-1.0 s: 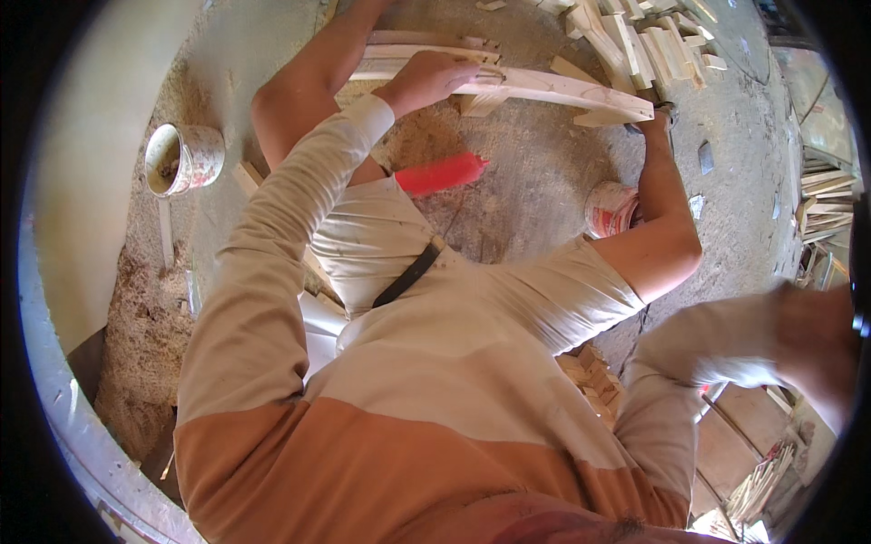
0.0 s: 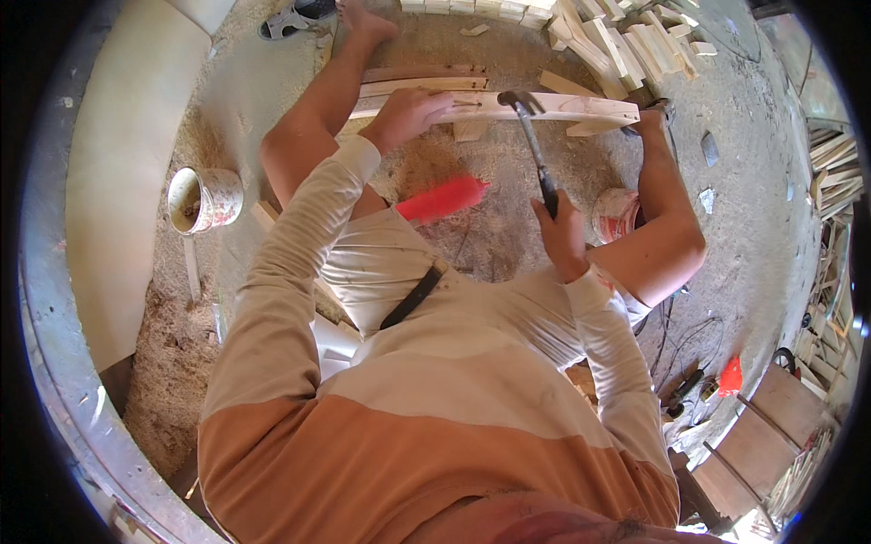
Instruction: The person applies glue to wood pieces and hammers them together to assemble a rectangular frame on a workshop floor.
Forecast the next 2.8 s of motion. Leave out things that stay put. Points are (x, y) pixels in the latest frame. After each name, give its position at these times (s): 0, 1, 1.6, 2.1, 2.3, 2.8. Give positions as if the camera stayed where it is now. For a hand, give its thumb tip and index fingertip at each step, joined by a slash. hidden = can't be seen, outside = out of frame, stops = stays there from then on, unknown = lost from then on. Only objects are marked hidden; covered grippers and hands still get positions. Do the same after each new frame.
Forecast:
claw hammer with black grip: (535, 150) (529, 122) (693, 171) (690, 177) (688, 174) (688, 187)
long pale wooden frame piece with attached blocks: (493, 106) (547, 101) (550, 102) (518, 98) (490, 95) (470, 92)
left hand: (444, 112)/(445, 105) (444, 106)/(451, 101) (570, 82)/(563, 74) (536, 73)/(523, 70) (509, 65)/(496, 62) (545, 92)/(540, 86)
right hand: (534, 201)/(550, 203) (519, 148)/(523, 145) (654, 193)/(647, 197) (655, 191)/(647, 202) (652, 189)/(644, 203) (650, 196)/(648, 196)

